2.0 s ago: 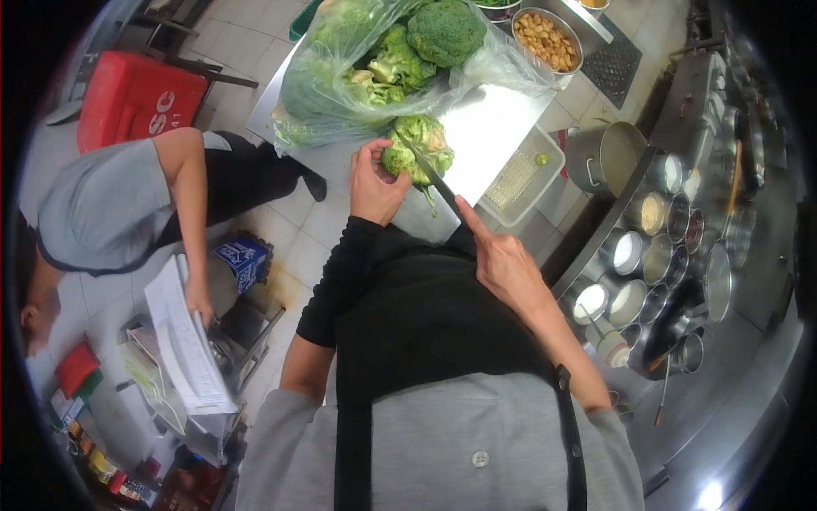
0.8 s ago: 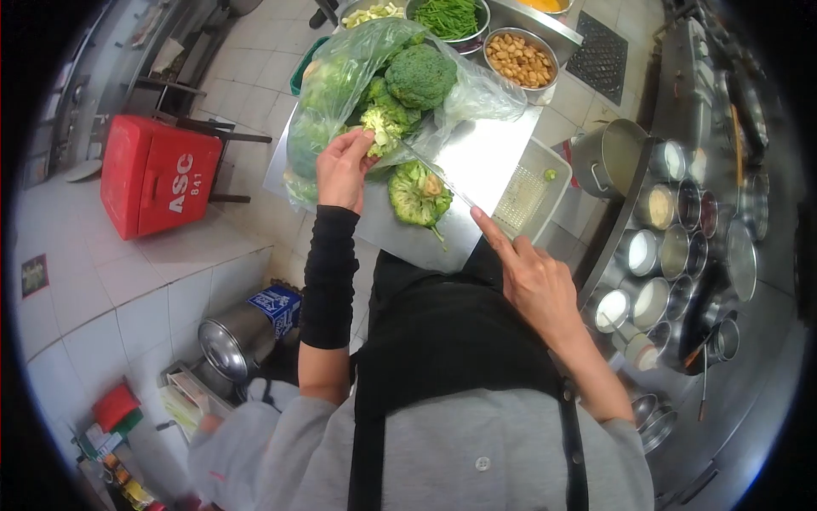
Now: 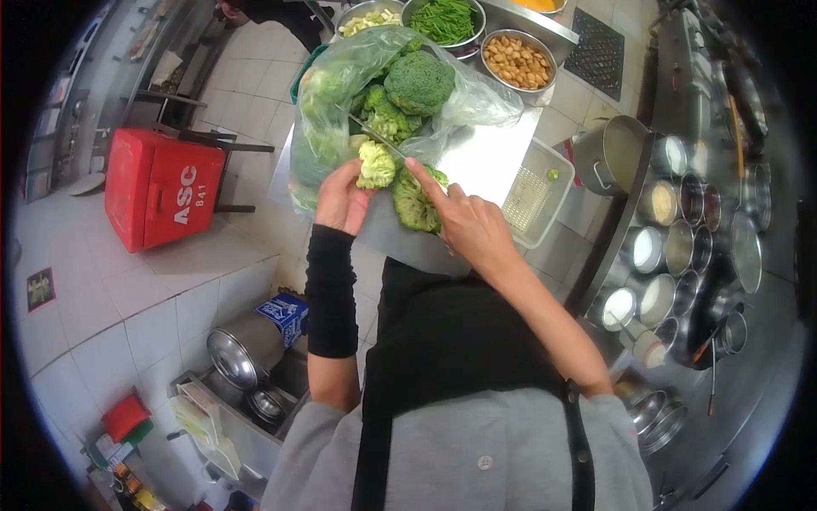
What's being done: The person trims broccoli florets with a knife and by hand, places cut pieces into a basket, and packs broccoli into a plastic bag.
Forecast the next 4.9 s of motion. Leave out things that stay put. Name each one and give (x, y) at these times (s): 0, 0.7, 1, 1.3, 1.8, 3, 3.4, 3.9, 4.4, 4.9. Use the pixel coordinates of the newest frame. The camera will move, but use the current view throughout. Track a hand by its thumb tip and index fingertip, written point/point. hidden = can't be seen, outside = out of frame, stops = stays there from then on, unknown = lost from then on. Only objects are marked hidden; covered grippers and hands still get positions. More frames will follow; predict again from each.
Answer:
large kitchen knife: (386, 144) (444, 179) (442, 182) (439, 176) (420, 175) (618, 189) (557, 178) (456, 218) (456, 230) (450, 205)
partly cut broccoli head: (419, 199) (419, 199) (419, 199) (419, 199) (419, 199) (419, 199) (434, 210) (428, 205) (431, 200) (431, 194)
broccoli floret: (375, 165) (415, 187) (418, 188) (421, 188) (418, 184) (515, 191) stops
broccoli floret: hidden hidden hidden hidden hidden hidden hidden (411, 206) (411, 207) (385, 191)
left hand: (354, 158)/(369, 147) (411, 185)/(407, 177) (422, 191)/(413, 179) (420, 196)/(410, 183) (420, 195)/(409, 186) (483, 194)/(490, 171) (418, 203)/(415, 173) (421, 212)/(400, 195) (419, 215)/(400, 195) (382, 202)/(372, 180)
right hand: (456, 210)/(415, 160) (489, 252)/(479, 208) (477, 245)/(475, 218) (469, 236)/(483, 242) (456, 229)/(469, 235) (595, 250)/(592, 263) (558, 240)/(560, 258) (507, 286)/(491, 241) (514, 296)/(484, 244) (515, 286)/(486, 227)

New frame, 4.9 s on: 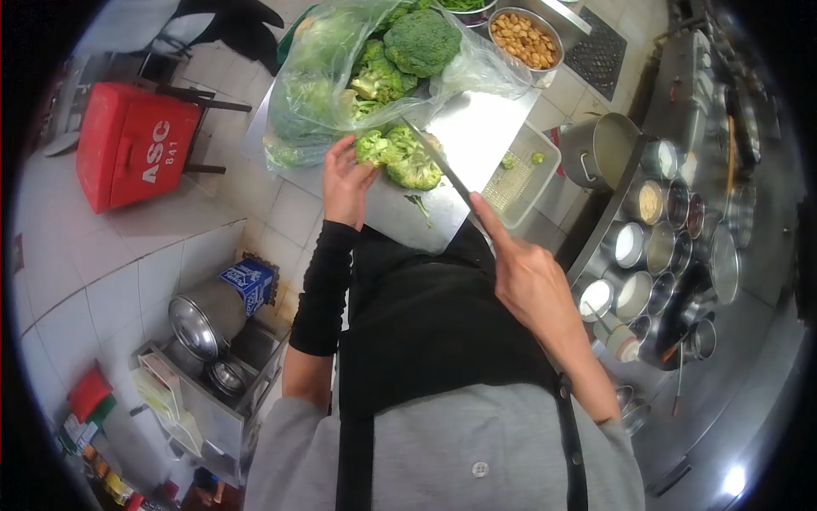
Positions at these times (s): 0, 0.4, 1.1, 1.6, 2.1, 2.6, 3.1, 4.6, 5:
large kitchen knife: (444, 169) (484, 163) (606, 176) (585, 153) (506, 163) (499, 176) (484, 201) (448, 201) (436, 192)
broccoli floret: (371, 148) (383, 148) (504, 192) stops
left hand: (365, 161)/(357, 137) (366, 160)/(378, 141) (536, 207)/(525, 207) (391, 148)/(394, 131) (417, 185)/(404, 139) (403, 173)/(386, 150) (391, 166)/(389, 147) (399, 171)/(383, 167) (390, 167)/(375, 170)
right hand: (506, 263)/(483, 195) (520, 244)/(519, 193) (594, 246)/(619, 210) (576, 228)/(600, 188) (527, 237)/(542, 191) (521, 245)/(531, 198) (525, 263)/(506, 218) (510, 274)/(486, 225) (493, 259)/(465, 207)

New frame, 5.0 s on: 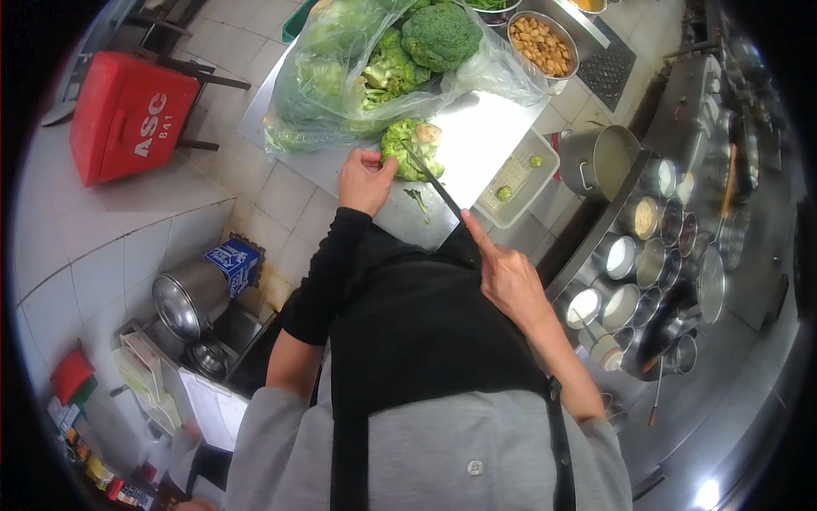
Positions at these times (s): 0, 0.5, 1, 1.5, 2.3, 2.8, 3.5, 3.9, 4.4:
large kitchen knife: (440, 190) (488, 168) (599, 179) (554, 194) (466, 193) (448, 193) (447, 176) (571, 155) (594, 191)
partly cut broccoli head: (412, 148) (420, 148) (420, 148) (422, 149) (420, 158) (417, 148) (418, 148) (427, 160) (427, 160)
broccoli floret: (391, 156) (375, 161) (523, 225) hidden hidden hidden hidden hidden hidden
broccoli floret: hidden hidden hidden hidden hidden (399, 160) (395, 153) (474, 214) hidden
left hand: (394, 159)/(377, 161) (362, 161)/(370, 154) (530, 212)/(517, 215) (409, 156)/(408, 132) (404, 168)/(390, 139) (414, 171)/(394, 141) (407, 166)/(385, 142) (475, 231)/(478, 202) (514, 213)/(535, 191)
right hand: (491, 263)/(469, 209) (522, 250)/(520, 199) (582, 245)/(608, 212) (549, 262)/(568, 227) (505, 273)/(498, 224) (501, 270)/(481, 220) (496, 252)/(473, 200) (565, 244)/(585, 203) (578, 254)/(592, 234)

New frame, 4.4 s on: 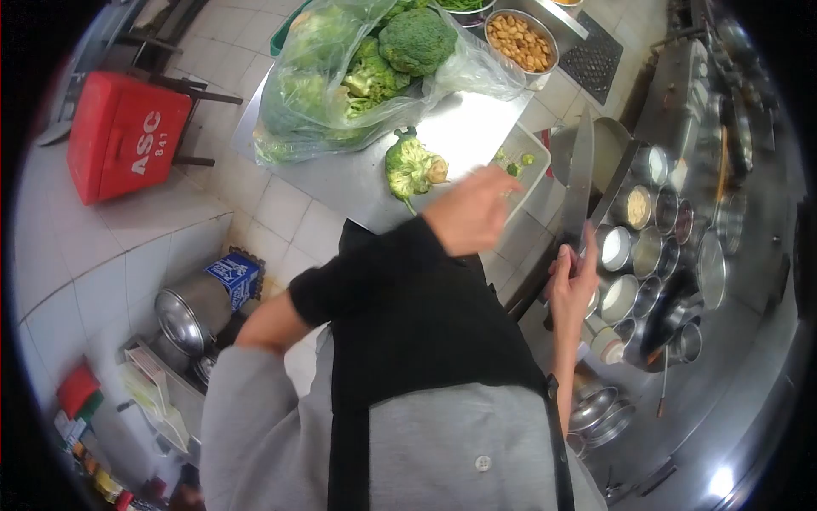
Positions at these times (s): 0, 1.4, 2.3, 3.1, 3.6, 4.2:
large kitchen knife: (578, 181) (422, 193) (399, 169) (461, 175) (564, 165) (584, 188)
partly cut broccoli head: (414, 166) (405, 155) (398, 150) (408, 158) stops
broccoli floret: hidden (382, 163) (375, 160) (361, 178) (489, 235) hidden
left hand: (498, 209)/(517, 186) (395, 172)/(375, 153) (385, 166)/(368, 151) (356, 185)/(353, 164) (492, 243)/(498, 228) (518, 227)/(513, 204)
right hand: (567, 246)/(580, 225) (485, 261)/(454, 213) (466, 241)/(430, 185) (507, 250)/(497, 197) (581, 228)/(589, 186) (599, 244)/(605, 207)

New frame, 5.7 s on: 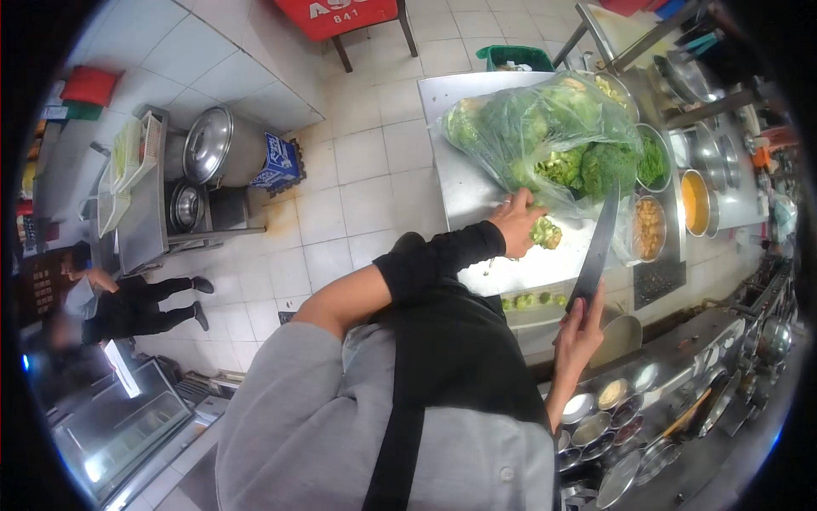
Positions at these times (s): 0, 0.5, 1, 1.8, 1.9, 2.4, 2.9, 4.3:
large kitchen knife: (595, 255) (586, 254) (525, 259) (522, 239) (532, 236) (660, 276) (607, 289) (529, 365)
partly cut broccoli head: (541, 230) (527, 239) (511, 219) stops
broccoli floret: hidden hidden (491, 222) (486, 219) (483, 216) (559, 294) stops
left hand: (527, 244)/(544, 209) (513, 246)/(514, 218) (500, 234)/(494, 211) (492, 225)/(488, 208) (483, 224)/(483, 205) (534, 323)/(542, 313) (495, 208)/(492, 184) (471, 234)/(475, 213)
right hand: (579, 301)/(601, 278) (569, 310)/(593, 284) (534, 340)/(543, 295) (531, 311)/(537, 260) (541, 324)/(551, 274) (630, 332)/(658, 307) (582, 346)/(605, 322) (508, 374)/(521, 374)

